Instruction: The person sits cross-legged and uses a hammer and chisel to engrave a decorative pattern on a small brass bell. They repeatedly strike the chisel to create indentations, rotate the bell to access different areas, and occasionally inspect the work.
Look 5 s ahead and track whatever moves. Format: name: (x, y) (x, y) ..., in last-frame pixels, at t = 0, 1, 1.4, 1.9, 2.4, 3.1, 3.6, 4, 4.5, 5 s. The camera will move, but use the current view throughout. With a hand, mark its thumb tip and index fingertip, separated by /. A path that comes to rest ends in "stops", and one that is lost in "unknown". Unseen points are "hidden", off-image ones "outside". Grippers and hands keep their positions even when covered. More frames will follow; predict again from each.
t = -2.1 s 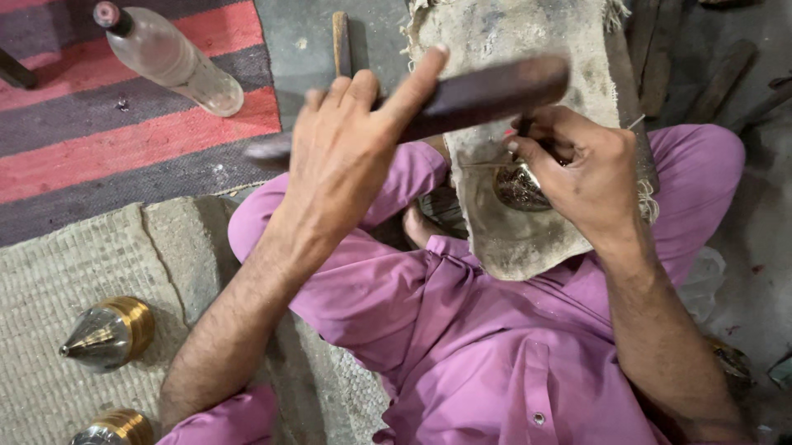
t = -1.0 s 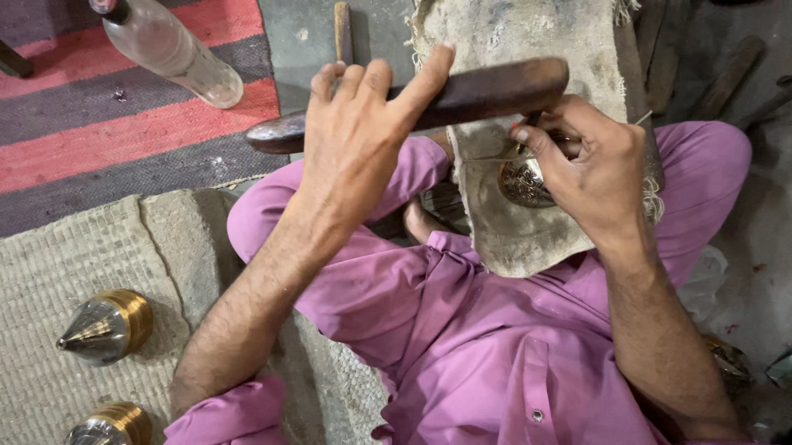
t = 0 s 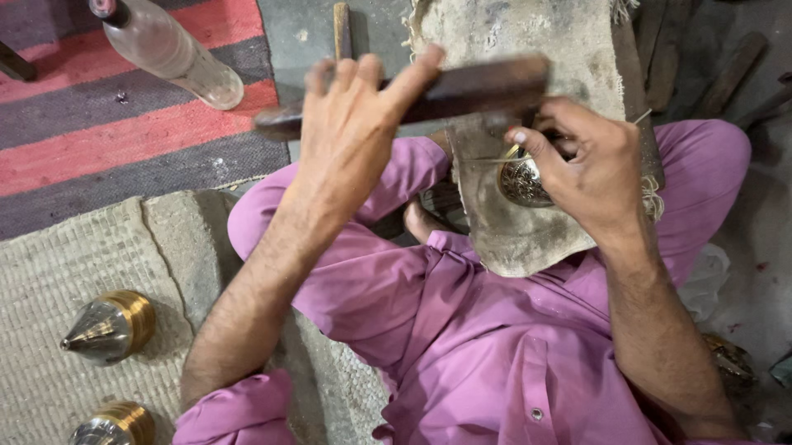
dark wooden mallet stick: (406, 98) (448, 86) (389, 101) (451, 61) (425, 101) (414, 95) (442, 71) (427, 91) (453, 75) (422, 87)
small dark metal chisel: (526, 127) (535, 121) (537, 114) (533, 121) (531, 125) (529, 122) (528, 118) (552, 113) (544, 115) (540, 121)
left hand: (384, 110)/(432, 37) (410, 136)/(431, 46) (365, 103)/(421, 44) (423, 123)/(436, 40) (401, 116)/(441, 35) (387, 108)/(442, 36) (385, 101)/(434, 35) (392, 143)/(408, 60) (411, 132)/(430, 45) (391, 91)/(461, 19)
right hand: (519, 126)/(521, 122) (528, 133)/(536, 115) (528, 134)/(532, 115) (521, 127)/(537, 115) (525, 129)/(535, 118) (523, 137)/(538, 129) (521, 132)/(528, 112) (542, 123)/(547, 94) (536, 123)/(539, 101) (530, 128)/(533, 113)

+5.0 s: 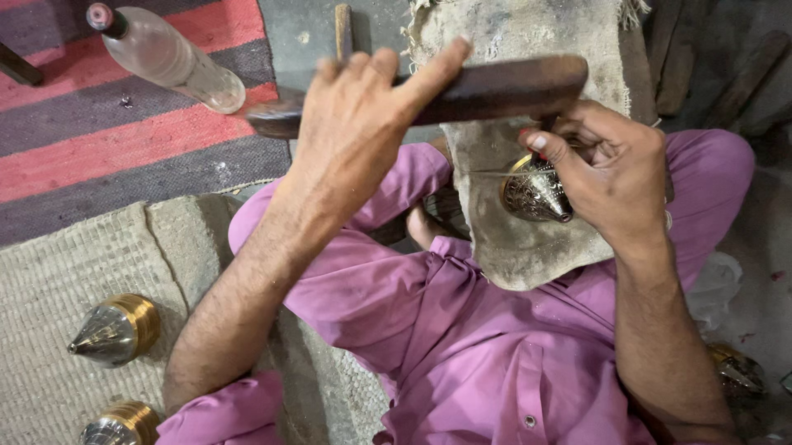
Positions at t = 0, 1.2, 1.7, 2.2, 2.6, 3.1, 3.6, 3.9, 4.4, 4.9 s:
dark wooden mallet stick: (421, 98) (446, 90) (432, 94) (474, 51) (464, 102) (461, 146) (434, 202) (390, 156) (490, 84) (440, 102)
small dark metal chisel: (543, 131) (547, 125) (546, 124) (545, 123) (627, 114) (616, 115) (547, 135) (554, 136) (554, 141) (559, 133)
thin metal guide rod: (526, 173) (526, 172) (526, 173) (527, 174) (546, 168) (551, 158) (539, 185) (546, 188) stops
left hand: (390, 101)/(460, 30) (408, 114)/(454, 27) (412, 107)/(464, 28) (403, 106)/(456, 31) (456, 177)/(434, 109) (479, 196)/(454, 163) (472, 209)/(446, 184) (424, 188)/(390, 152) (415, 138)/(458, 48) (391, 109)/(459, 35)
right hand: (532, 138)/(537, 123) (535, 130)/(545, 117) (533, 130)/(541, 120) (532, 132)/(538, 112) (613, 109)/(620, 103) (597, 115)/(621, 89) (538, 145)/(540, 123) (542, 144)/(548, 126) (547, 149)/(554, 131) (543, 136)/(554, 132)

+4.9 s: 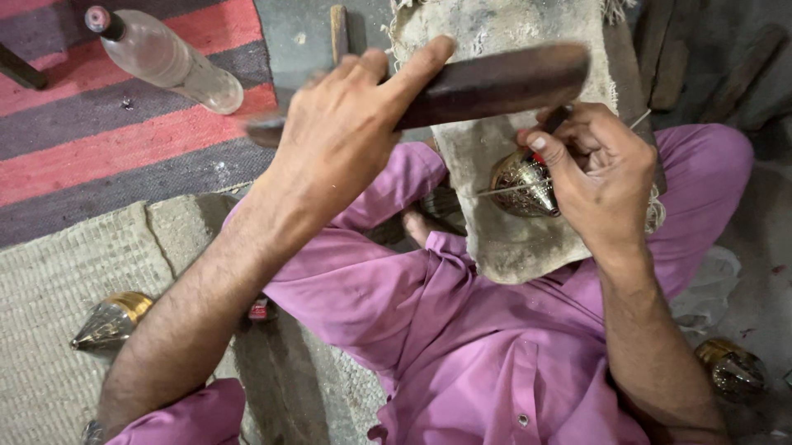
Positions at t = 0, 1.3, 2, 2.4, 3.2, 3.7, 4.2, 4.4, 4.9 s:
dark wooden mallet stick: (427, 96) (429, 92) (442, 76) (414, 126) (395, 206) (395, 206) (395, 206) (395, 206) (419, 165)
small dark metal chisel: (548, 127) (541, 133) (539, 129) (628, 115) (587, 142) (604, 173) (651, 136) (577, 148) (552, 141)
engraved conical brass bell: (527, 184) (527, 184) (527, 184) (527, 184) (537, 175) stops
thin metal guide rod: (537, 183) (535, 184) (533, 184) (548, 175) (569, 142) (564, 172) (566, 171) (531, 183) (533, 180)
left hand: (382, 105)/(446, 32) (393, 90)/(464, 28) (404, 76)/(474, 8) (393, 179)/(387, 104) (504, 206)/(559, 149) (548, 216)/(523, 155) (492, 207)/(499, 189) (469, 208)/(476, 185) (415, 221)/(390, 174)
right hand: (533, 131)/(544, 126) (527, 138)/(536, 131) (528, 137)/(534, 121) (613, 108)/(615, 105) (594, 146)/(591, 133) (611, 176)/(602, 168) (639, 132)/(643, 120) (563, 156)/(575, 125) (540, 147)/(546, 137)

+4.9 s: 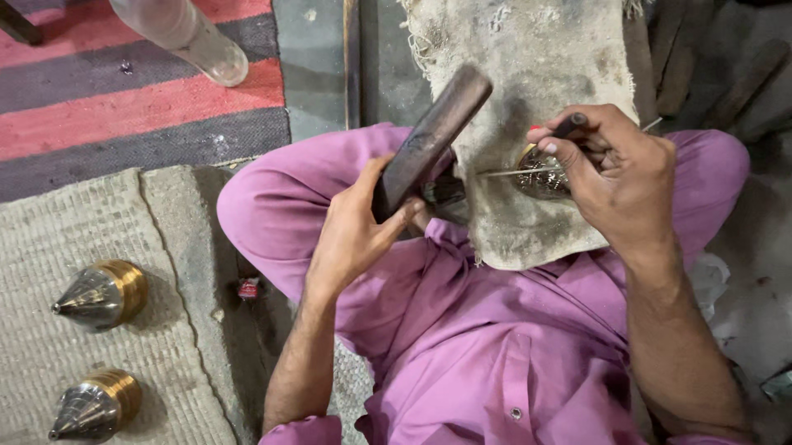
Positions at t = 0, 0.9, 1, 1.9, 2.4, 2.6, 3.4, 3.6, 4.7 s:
dark wooden mallet stick: (427, 146) (449, 117) (416, 123) (478, 105) (434, 116) (436, 118) (464, 107) (476, 99) (426, 114)
small dark metal chisel: (561, 132) (549, 135) (550, 135) (554, 130) (551, 130) (550, 129) (546, 129) (553, 127) (540, 133)
left hand: (416, 205)/(394, 156) (394, 112)/(456, 63) (396, 113)/(454, 66) (417, 148)/(444, 68) (406, 116)/(455, 61) (402, 114)/(456, 58) (417, 124)/(453, 56) (409, 118)/(450, 52) (402, 133)/(436, 53)

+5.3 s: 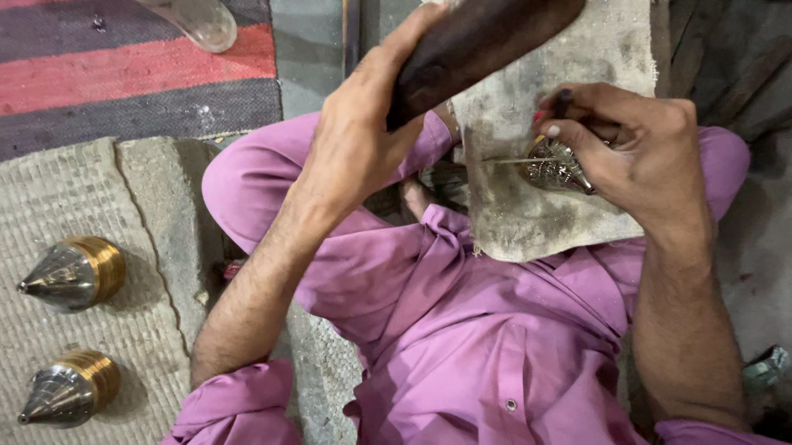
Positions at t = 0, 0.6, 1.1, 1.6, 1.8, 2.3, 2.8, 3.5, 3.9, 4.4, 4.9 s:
dark wooden mallet stick: (464, 49) (462, 58) (482, 67) (437, 95) (447, 95) (434, 89) (411, 92) (476, 61) (440, 82) (470, 74) (471, 61)
small dark metal chisel: (554, 111) (560, 107) (559, 108) (557, 113) (557, 113) (555, 115) (566, 106) (574, 102) (558, 107) (591, 111) (575, 116)
left hand: (403, 106)/(443, 29) (416, 122)/(420, 32) (404, 107)/(447, 34) (409, 105)/(447, 30) (415, 117)/(442, 32) (397, 99)/(449, 29) (381, 99)/(430, 33) (424, 119)/(437, 17) (384, 81)/(450, 20) (416, 121)/(453, 30) (438, 68)/outside
right hand: (559, 118)/(559, 95) (555, 117)/(560, 96) (565, 114)/(557, 99) (562, 118)/(557, 106) (556, 117)/(564, 110) (545, 121)/(547, 103) (559, 120)/(551, 101) (562, 104)/(572, 91) (557, 121)/(560, 99) (576, 118)/(590, 102) (559, 116)/(574, 104)

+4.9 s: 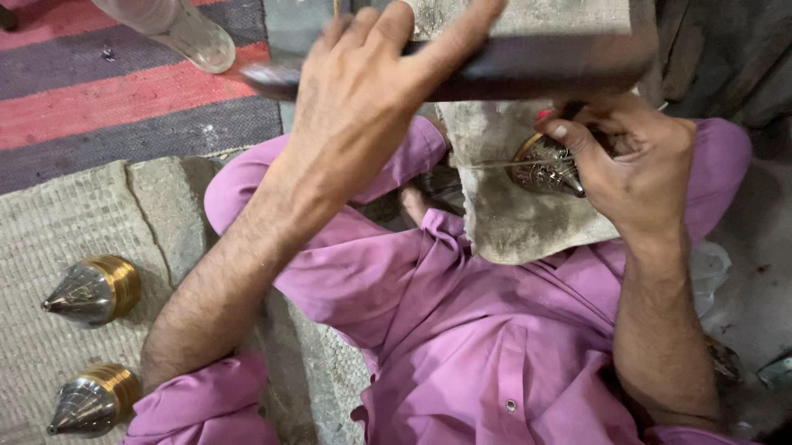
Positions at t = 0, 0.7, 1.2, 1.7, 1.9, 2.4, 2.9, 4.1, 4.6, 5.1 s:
dark wooden mallet stick: (452, 69) (449, 65) (518, 39) (447, 65) (450, 66) (415, 64) (352, 116) (587, 5) (469, 18) (545, 18)
small dark metal chisel: (564, 115) (571, 111) (572, 106) (568, 111) (564, 111) (657, 94) (594, 111) (582, 110) stops
thin metal guide rod: (535, 162) (535, 163) (535, 163) (536, 163) (534, 163) (553, 160) (548, 165) (517, 171) stops
left hand: (422, 78)/(477, 7) (420, 70)/outside (420, 67)/outside (412, 63)/outside (419, 68)/outside (393, 126)/(383, 39) (378, 170)/(349, 123) (466, 43)/outside (457, 4)/outside (434, 5)/outside
right hand: (548, 117)/(564, 104) (555, 113)/(573, 107) (561, 117)/(572, 99) (551, 113)/(567, 103) (551, 118)/(569, 110) (648, 93)/(657, 78) (584, 112)/(594, 97) (570, 110)/(579, 103) (562, 106)/(577, 109) (567, 117)/(575, 107)

